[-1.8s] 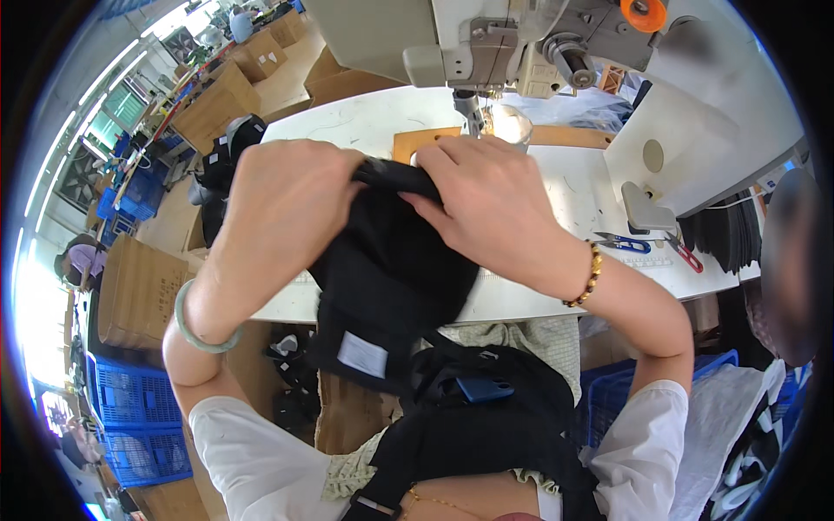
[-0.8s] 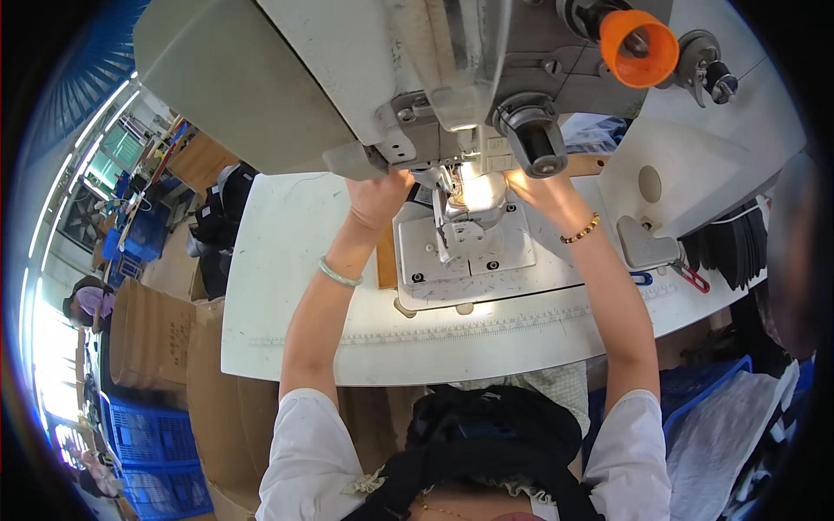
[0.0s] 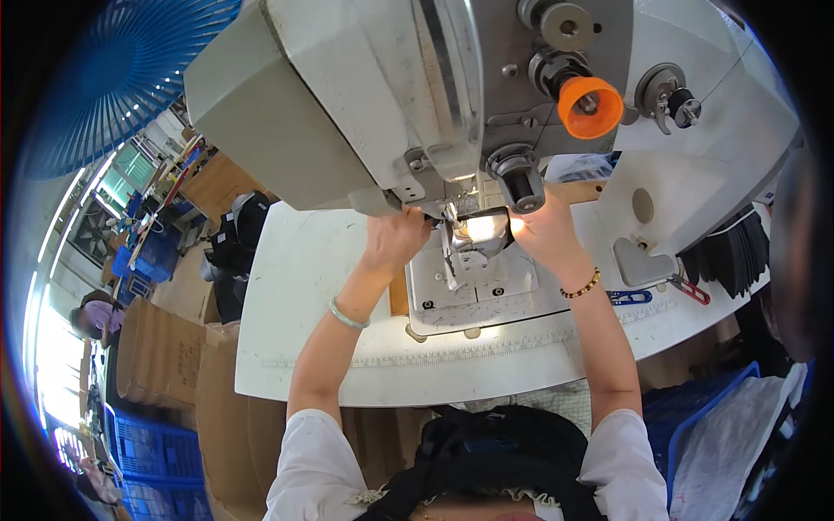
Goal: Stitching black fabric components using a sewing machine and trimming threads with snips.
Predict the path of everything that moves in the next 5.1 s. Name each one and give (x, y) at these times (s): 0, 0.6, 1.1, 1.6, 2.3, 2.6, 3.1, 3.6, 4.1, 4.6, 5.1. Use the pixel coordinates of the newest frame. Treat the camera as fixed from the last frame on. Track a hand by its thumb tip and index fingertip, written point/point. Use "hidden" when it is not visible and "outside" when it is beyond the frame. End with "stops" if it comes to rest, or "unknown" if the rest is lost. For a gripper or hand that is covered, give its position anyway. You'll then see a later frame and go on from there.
black fabric shoe upper: (477, 216) (475, 232) (473, 246) (472, 247) (473, 251) (473, 251) (472, 249) (475, 246) (476, 239) (473, 231) (477, 223)
left hand: (420, 211)/(419, 210) (420, 237)/(427, 212) (425, 259)/(434, 215) (426, 258)/(435, 217) (425, 261)/(436, 223) (424, 263)/(435, 222) (423, 262)/(433, 222) (427, 255)/(431, 222) (424, 247)/(430, 223) (420, 234)/(426, 216) (411, 221)/(424, 205)
right hand: (513, 211)/(495, 197) (527, 225)/(491, 212) (531, 246)/(497, 229) (532, 251)/(496, 230) (535, 253)/(495, 231) (534, 251)/(499, 231) (532, 249)/(507, 238) (528, 236)/(514, 229) (524, 236)/(521, 232) (520, 219)/(519, 216) (519, 213)/(517, 211)

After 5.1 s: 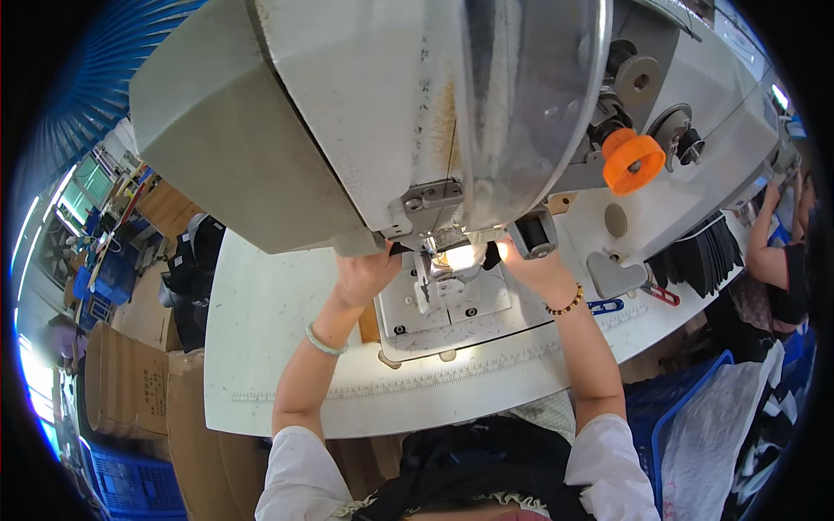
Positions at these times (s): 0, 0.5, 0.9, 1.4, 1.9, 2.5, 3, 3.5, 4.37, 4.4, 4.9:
black fabric shoe upper: (450, 245) (446, 243) (406, 242) (478, 227) (402, 256) (447, 259) (448, 272) stops
left hand: (378, 243)/(393, 227) (379, 239)/(387, 232) (390, 234)/(382, 215) (409, 192)/(415, 174) (384, 227)/(388, 205) (397, 263)/(415, 249) (403, 274)/(414, 261) (406, 281)/(418, 264) (405, 280)/(417, 267) (405, 280)/(417, 267) (398, 287)/(417, 267)
right hand: (494, 235)/(494, 233) (493, 233)/(493, 232) (489, 222)/(485, 212) (496, 203)/(489, 187) (480, 219)/(473, 208) (498, 261)/(485, 254) (498, 275)/(483, 269) stops

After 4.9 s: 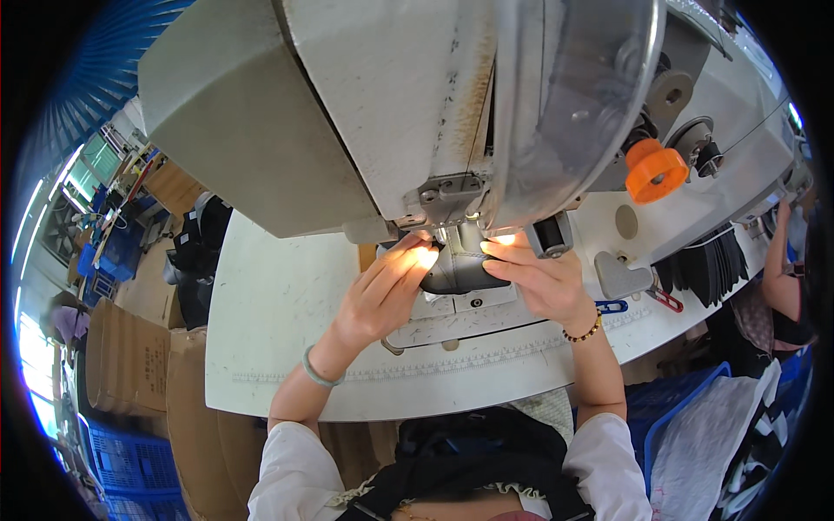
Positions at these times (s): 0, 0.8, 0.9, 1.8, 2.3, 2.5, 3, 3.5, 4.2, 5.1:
black fabric shoe upper: (459, 264) (459, 262) (458, 262) (459, 258) (459, 258) (456, 251) (452, 250) (450, 244) (436, 241) (389, 252)
left hand: (405, 274)/(426, 255) (413, 266)/(427, 250) (413, 266)/(427, 250) (410, 265)/(427, 249) (410, 262)/(427, 256) (409, 258)/(425, 249) (403, 255)/(420, 247) (401, 245)/(407, 239) (409, 240)/(412, 230) (372, 216)/(377, 204)
right hand: (510, 273)/(492, 264) (507, 274)/(492, 259) (507, 275)/(493, 259) (510, 268)/(494, 253) (507, 267)/(498, 257) (510, 257)/(505, 250) (509, 252)/(508, 246) (504, 240)/(505, 238) (502, 237)/(502, 226) (511, 238)/(501, 213)

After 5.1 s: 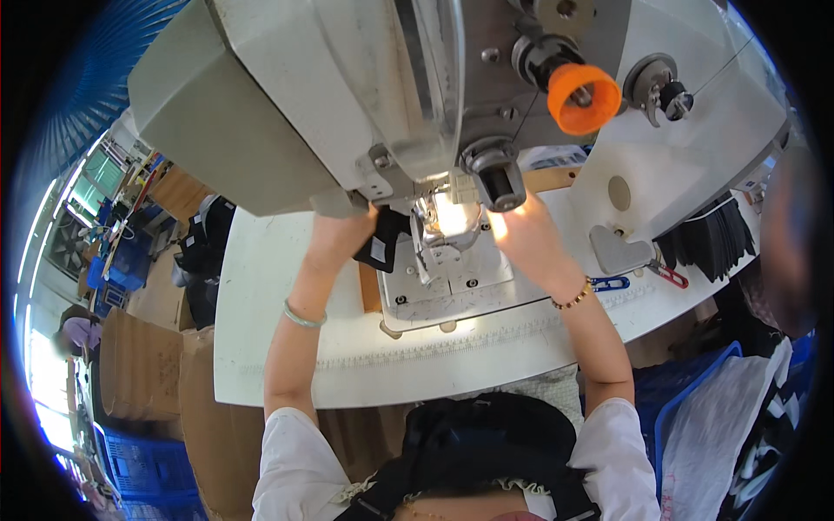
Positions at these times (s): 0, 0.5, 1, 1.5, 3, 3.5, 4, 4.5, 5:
black fabric shoe upper: (383, 237) (351, 355) (420, 375) (420, 381) (426, 383) (425, 384) (426, 384) (423, 383) (419, 384)
blue-handled thread snips: (607, 284) (562, 291) (500, 299) (450, 299) (501, 320) (514, 317) (509, 307) (494, 311) (493, 297)
left hand: (364, 204)/(369, 192) (316, 292)/(301, 302) (417, 294)/(428, 293) (413, 295)/(426, 296) (452, 318)/(478, 273) (442, 319)/(472, 274) (438, 318)/(465, 272) stops
right hand: (500, 215)/(487, 190) (594, 296)/(591, 280) (502, 308)/(497, 272) (467, 305)/(452, 276) (514, 331)/(513, 304) (518, 329)/(523, 306) (513, 311)/(507, 301) (499, 314)/(486, 309) (506, 309)/(492, 301)

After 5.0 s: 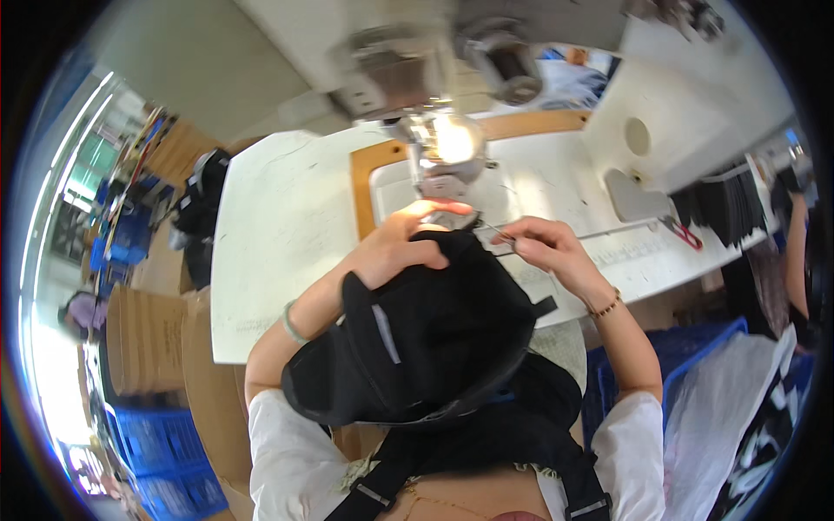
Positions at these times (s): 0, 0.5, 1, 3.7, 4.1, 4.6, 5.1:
black fabric shoe upper: (420, 332) (392, 288) (179, 166) hidden (212, 183) stops
black fabric shoe upper: hidden hidden hidden (304, 394) (193, 402) (315, 255) (280, 249)
blue-handled thread snips: (502, 236) (590, 229) (620, 247) stops
left hand: (439, 264)/(468, 215) (290, 262)/(291, 242) (179, 204)/(177, 209) (283, 393)/(285, 394) (174, 439)/(173, 427) (238, 277)/(248, 264) (228, 265)/(239, 258)
right hand: (515, 251)/(500, 242) (592, 233)/(593, 212) (527, 258)/(514, 243) (597, 115)/(587, 105) (537, 156)/(531, 135) (417, 299)/(400, 275) (325, 274)/(334, 252)

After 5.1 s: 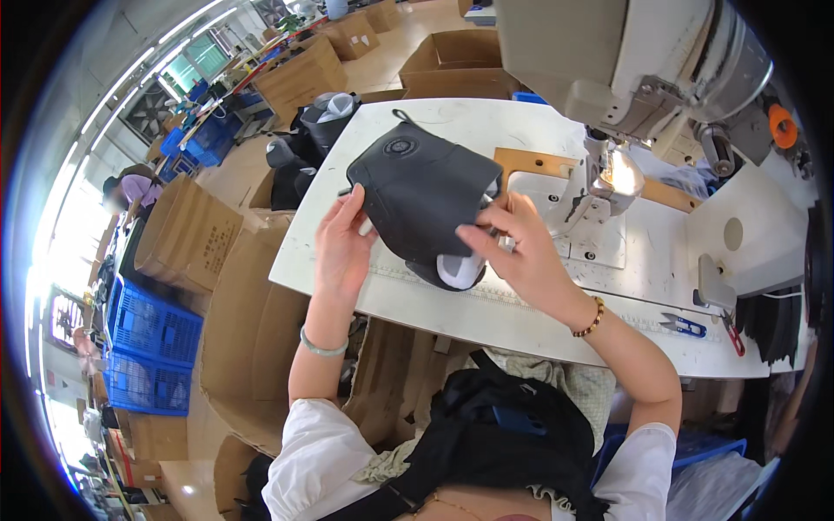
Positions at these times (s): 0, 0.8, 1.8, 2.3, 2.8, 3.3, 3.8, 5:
black fabric shoe upper: (424, 198) (410, 178) (439, 198) (422, 186) (490, 252) (574, 347) (580, 365) (571, 344)
left hand: (355, 190)/(367, 189) (328, 150)/(342, 149) (393, 248)/(388, 265) (423, 208)/(444, 205) (427, 242)/(455, 244) (572, 371)/(584, 340) (590, 326)/(611, 256) (566, 260)/(574, 236)
right hand: (468, 238)/(480, 223) (529, 213)/(523, 176) (500, 161)/(497, 181) (494, 239)/(510, 180) (567, 287)/(545, 221) (617, 304)/(602, 275) (621, 314)/(612, 292) (593, 269)/(617, 267)

